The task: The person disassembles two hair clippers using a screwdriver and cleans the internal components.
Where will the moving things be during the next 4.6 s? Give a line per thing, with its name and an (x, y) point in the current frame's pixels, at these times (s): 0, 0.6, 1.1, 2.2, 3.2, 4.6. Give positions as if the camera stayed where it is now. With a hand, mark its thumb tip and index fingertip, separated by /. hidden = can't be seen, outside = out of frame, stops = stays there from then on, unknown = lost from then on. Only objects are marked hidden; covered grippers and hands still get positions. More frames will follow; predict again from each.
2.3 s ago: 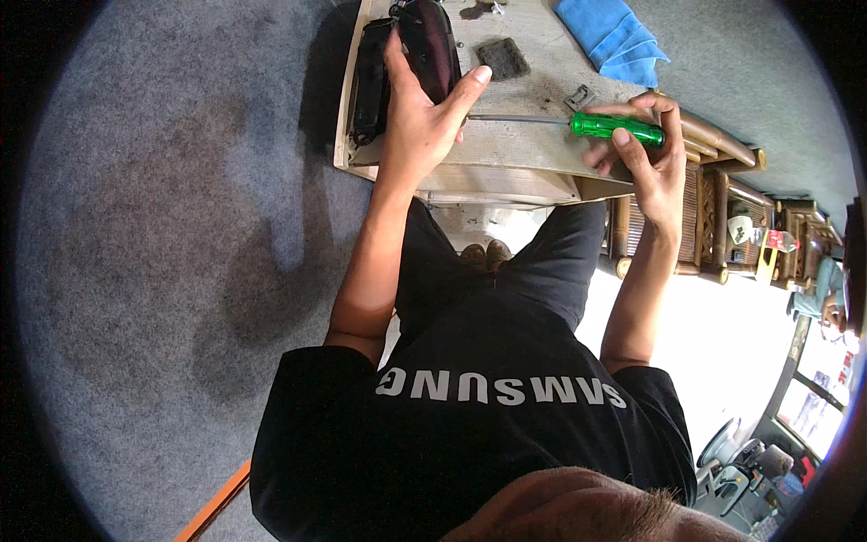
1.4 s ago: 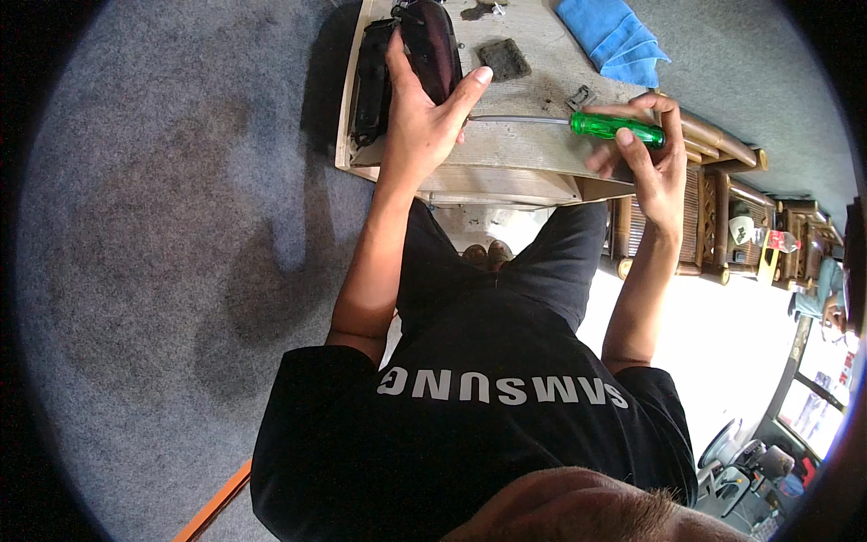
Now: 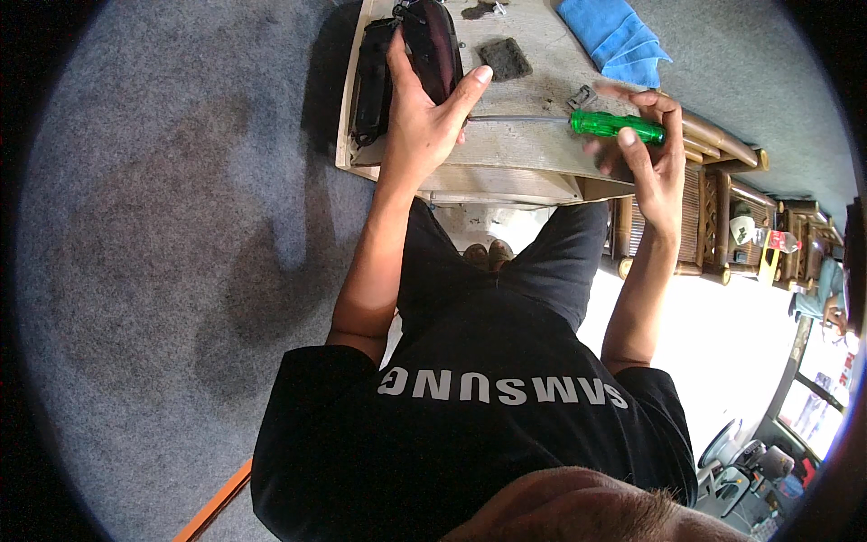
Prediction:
left hand: (491, 77)/(411, 34) (491, 77)/(412, 35) (491, 77)/(414, 35) (491, 76)/(409, 34) (467, 62)/(411, 33) (431, 53)/(415, 32)
right hand: (623, 120)/(630, 101) (619, 130)/(629, 102) (624, 124)/(623, 109) (626, 126)/(628, 113) (621, 130)/(625, 117) (612, 128)/(620, 121)

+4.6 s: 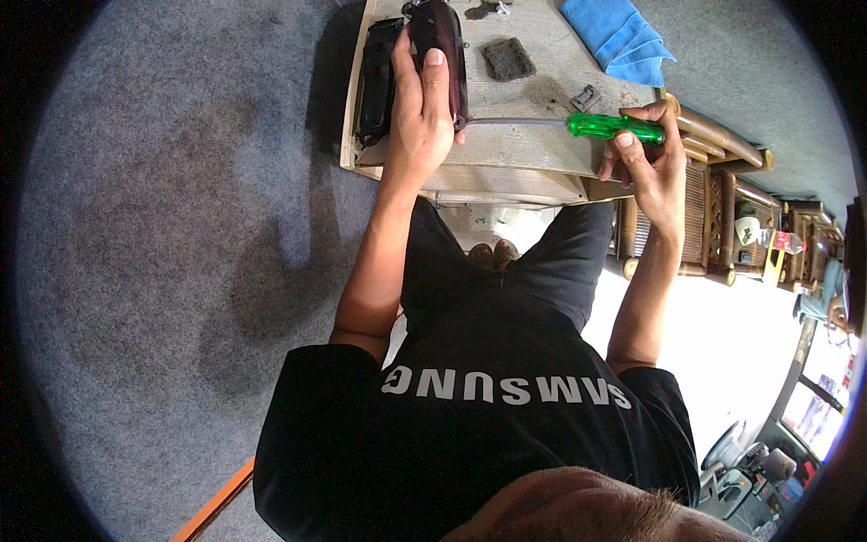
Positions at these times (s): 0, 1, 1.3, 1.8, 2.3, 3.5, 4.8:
green-handled screwdriver: (580, 125) (578, 128) (600, 80) (593, 83) (596, 82) (589, 85) (617, 78)
maroon hair clipper: (444, 57) (435, 62) (416, 59) (462, 87) (462, 87) (431, 96) (458, 87)
left hand: (436, 53)/(420, 33) (426, 55)/(411, 34) (428, 64)/(410, 42) (448, 67)/(460, 66) (459, 74)/(459, 62) (381, 50)/(482, 54) (424, 55)/(493, 70)
right hand: (616, 128)/(624, 121) (617, 126)/(612, 123) (625, 112)/(631, 108) (616, 117)/(628, 114) (614, 115)/(625, 116) (610, 111)/(622, 116) (643, 105)/(646, 104)

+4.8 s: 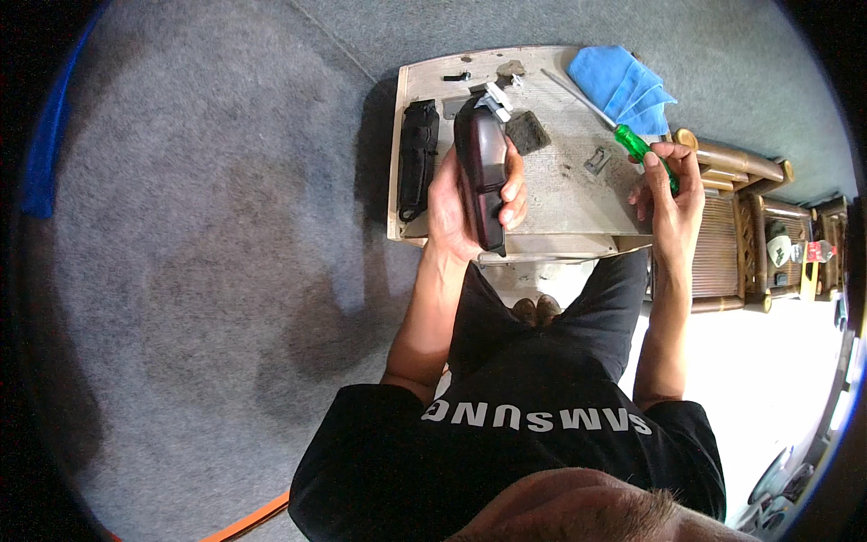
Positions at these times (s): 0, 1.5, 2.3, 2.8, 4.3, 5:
green-handled screwdriver: (622, 134) (590, 163) (600, 168) (602, 165) (600, 152) (609, 163)
maroon hair clipper: (482, 165) (549, 187) (549, 197) (555, 184) (539, 191) (545, 193)
left hand: (452, 137)/(510, 148) (532, 186)/(548, 154) (535, 219)/(538, 153) (551, 217)/(545, 150) (503, 179)/(551, 176) (508, 174)/(556, 201)
right hand: (648, 156)/(651, 154) (562, 179)/(555, 170) (569, 180)/(567, 154) (550, 196)/(571, 150) (574, 167)/(580, 152) (572, 178)/(579, 146)

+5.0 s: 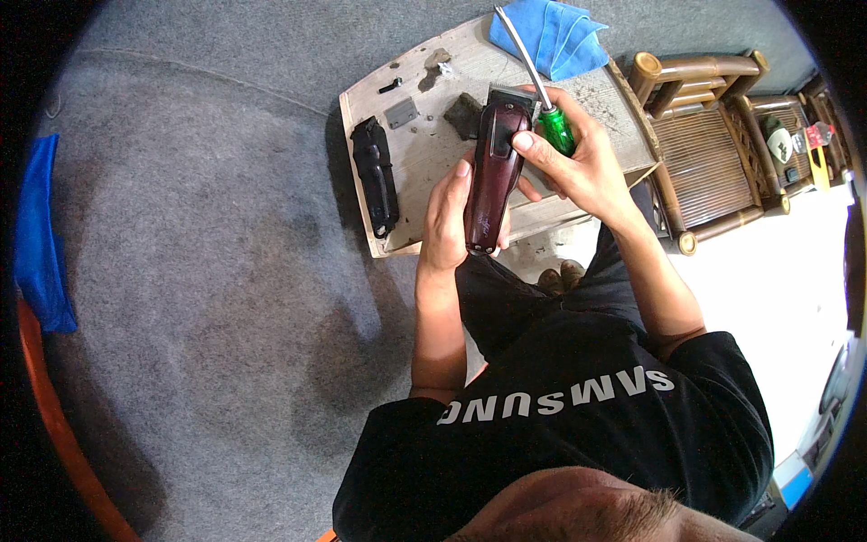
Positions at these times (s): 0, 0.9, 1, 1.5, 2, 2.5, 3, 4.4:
green-handled screwdriver: (550, 115) (547, 115) (547, 115) (546, 117) (544, 117) (542, 116) (544, 115) (594, 82)
left hand: (453, 163)/(515, 171) (457, 165)/(503, 149) (457, 165)/(503, 148) (458, 167)/(502, 147) (458, 168)/(504, 150) (448, 171)/(500, 145) (451, 170)/(485, 142) (508, 97)/(487, 93)
right hand: (515, 144)/(517, 109) (512, 146)/(520, 106) (512, 146)/(520, 106) (514, 147)/(522, 104) (514, 149)/(522, 103) (514, 148)/(521, 103) (515, 144)/(522, 99) (567, 89)/(561, 59)

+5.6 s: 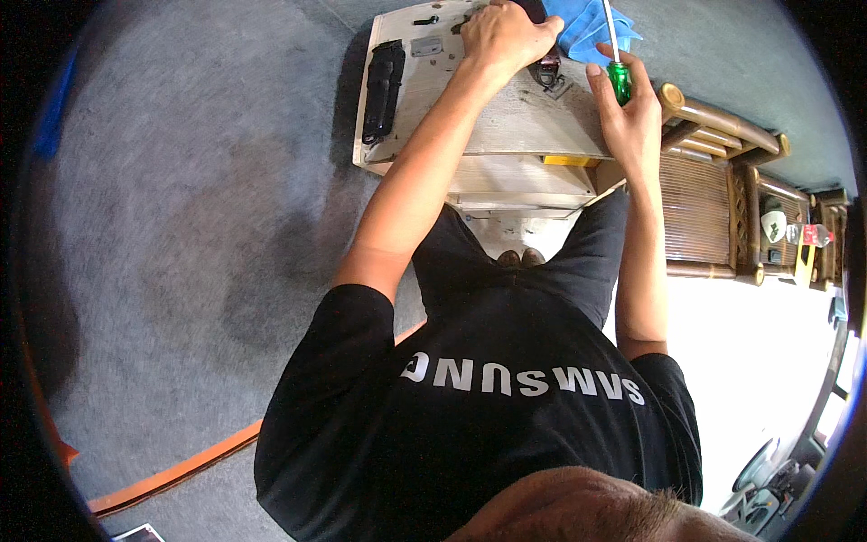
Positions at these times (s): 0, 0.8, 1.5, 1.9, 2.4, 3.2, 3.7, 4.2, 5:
maroon hair clipper: (539, 49) (524, 30) stops
black hair clipper: (383, 89) (376, 75) (370, 63) (389, 74) (368, 102) (388, 119) (387, 119) (398, 119) (402, 126)
left hand: (554, 21)/(513, 27) (436, 24)/(397, 18) (393, 68)/(352, 63) (419, 82)/(372, 62) (324, 72)/(367, 58) (348, 77)/(382, 73) (347, 86)/(383, 73) (394, 80)/(387, 59) (419, 93)/(410, 77)
right hand: (589, 71)/(601, 55) (583, 71)/(594, 56) (592, 69)/(595, 63) (587, 73)/(594, 61) (586, 71)/(594, 62) (588, 80)/(601, 88) (589, 80)/(604, 89) (591, 81)/(607, 95) (584, 82)/(597, 78)

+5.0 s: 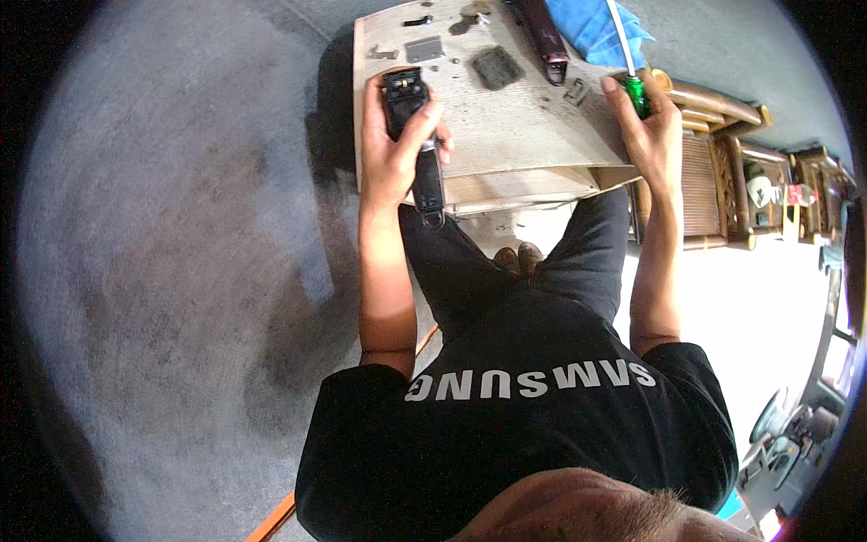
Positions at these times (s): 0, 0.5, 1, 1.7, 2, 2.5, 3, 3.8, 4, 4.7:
green-handled screwdriver: (633, 83) (569, 109) (575, 106) (548, 82) (543, 82) (553, 86) (561, 87) (553, 90) (555, 90) (572, 88)
black hair clipper: (419, 144) (422, 140) (421, 142) (434, 150) (451, 149) (475, 153) stops
left hand: (433, 103)/(417, 83) (435, 99)/(415, 82) (440, 101)/(418, 84) (467, 120)/(447, 86) (491, 124)/(474, 93) (515, 126)/(495, 94) stops
right hand: (606, 85)/(613, 78) (554, 117)/(559, 97) (558, 111)/(572, 99) (502, 88)/(513, 89) (499, 88)/(502, 89) (505, 90)/(505, 97) (512, 91)/(506, 90) (503, 95)/(495, 80) (503, 96)/(497, 86) (524, 85)/(527, 87)

